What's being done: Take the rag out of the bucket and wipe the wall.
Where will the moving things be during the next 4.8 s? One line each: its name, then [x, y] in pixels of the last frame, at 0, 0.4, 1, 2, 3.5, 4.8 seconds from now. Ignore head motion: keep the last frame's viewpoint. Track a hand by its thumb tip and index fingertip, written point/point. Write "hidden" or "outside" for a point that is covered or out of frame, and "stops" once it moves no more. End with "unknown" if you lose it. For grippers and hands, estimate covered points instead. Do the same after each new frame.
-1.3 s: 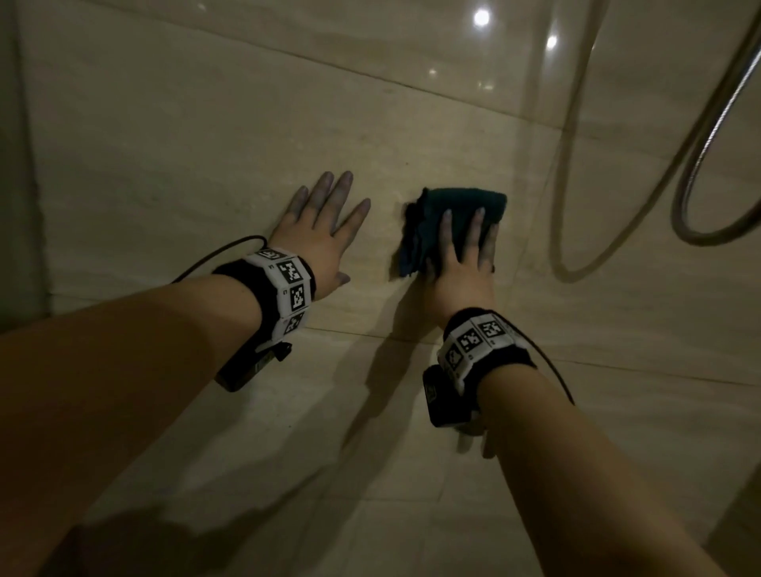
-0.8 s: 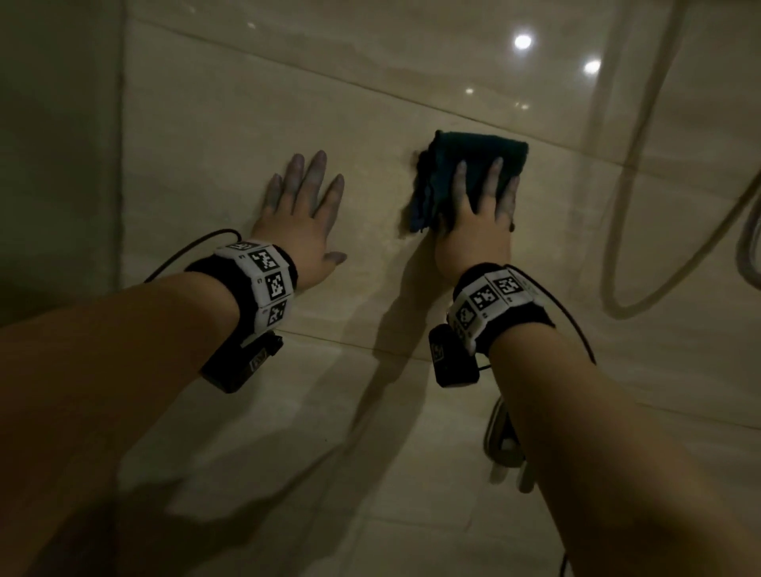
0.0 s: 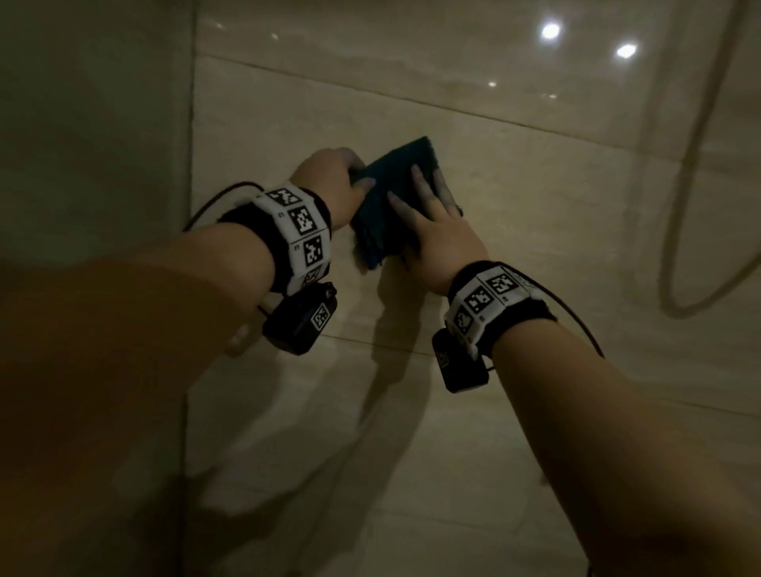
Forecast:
dark teal rag: [396, 200] [405, 236] [493, 322] outside outside outside
left hand: [370, 176]/[356, 165] [384, 183]/[380, 178] [492, 261]/[486, 253] outside outside outside
right hand: [404, 241]/[387, 186] [455, 221]/[454, 181] [533, 311]/[523, 302] outside outside outside

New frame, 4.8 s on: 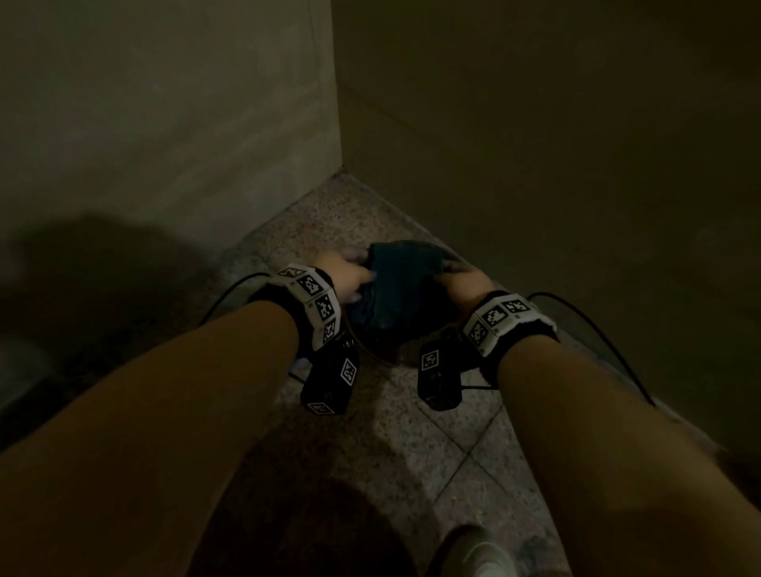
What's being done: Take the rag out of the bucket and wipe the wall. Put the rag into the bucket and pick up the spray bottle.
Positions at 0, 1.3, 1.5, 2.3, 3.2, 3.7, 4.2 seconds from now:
dark teal rag: [402, 285] [422, 322] [421, 320] hidden hidden hidden [402, 325]
blue spray bottle: [278, 335] [278, 335] [278, 335] [278, 335] [275, 336] [327, 283] [396, 250]
left hand: [372, 273]/[367, 254] [403, 318]/[394, 305] [400, 319]/[391, 303] [287, 236]/[291, 221] [184, 328]/[189, 319] [263, 330]/[259, 328] [321, 319]/[324, 323]
right hand: [429, 277]/[428, 267] [447, 314]/[453, 311] [446, 308]/[454, 306] [324, 276]/[325, 280] [248, 317]/[256, 305] [320, 255]/[324, 246] [407, 227]/[414, 217]

